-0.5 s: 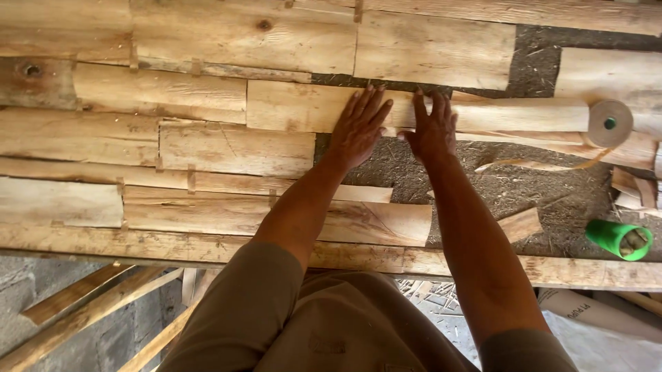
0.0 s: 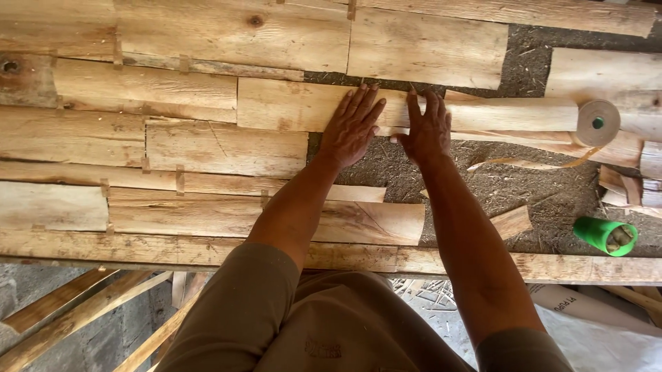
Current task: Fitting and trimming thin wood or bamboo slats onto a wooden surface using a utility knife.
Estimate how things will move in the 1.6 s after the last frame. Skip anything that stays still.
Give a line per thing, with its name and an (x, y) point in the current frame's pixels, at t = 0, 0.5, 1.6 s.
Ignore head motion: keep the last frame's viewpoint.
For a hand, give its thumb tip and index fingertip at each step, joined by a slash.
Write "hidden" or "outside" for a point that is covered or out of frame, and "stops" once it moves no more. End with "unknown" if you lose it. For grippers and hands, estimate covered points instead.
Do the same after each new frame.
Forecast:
left hand: (380, 128)/(385, 96) (369, 128)/(372, 97) (237, 124)/(230, 108)

